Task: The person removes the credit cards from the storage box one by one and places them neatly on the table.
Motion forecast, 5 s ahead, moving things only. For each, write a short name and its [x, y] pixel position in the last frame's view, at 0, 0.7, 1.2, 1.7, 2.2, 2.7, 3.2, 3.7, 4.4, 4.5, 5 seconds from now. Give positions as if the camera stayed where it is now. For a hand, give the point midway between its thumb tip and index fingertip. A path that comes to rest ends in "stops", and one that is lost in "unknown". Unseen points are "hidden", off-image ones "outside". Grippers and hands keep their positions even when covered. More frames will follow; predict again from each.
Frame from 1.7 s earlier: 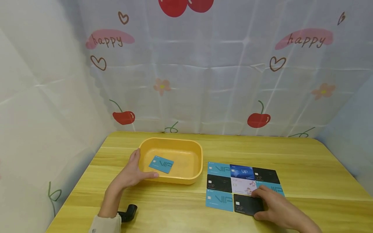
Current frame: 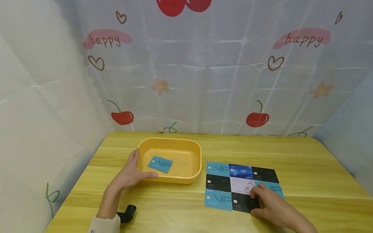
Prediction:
right hand: [251, 206] [249, 197] [249, 185] [234, 187] [218, 185] [196, 175] [173, 166] [164, 160] [157, 160] [157, 159] [161, 167]

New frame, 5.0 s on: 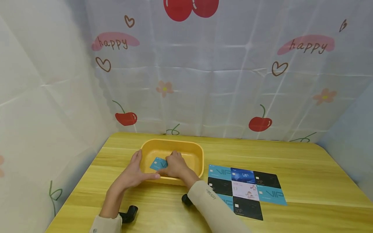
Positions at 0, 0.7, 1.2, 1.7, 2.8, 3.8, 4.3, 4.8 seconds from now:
teal VIP card: [162, 166] [162, 166] [162, 166] [161, 164] [173, 166] [210, 192] [233, 200] [263, 210]
right hand: [163, 169] [166, 170] [165, 168] [163, 164] [176, 168] [209, 193] [233, 203] [263, 211]

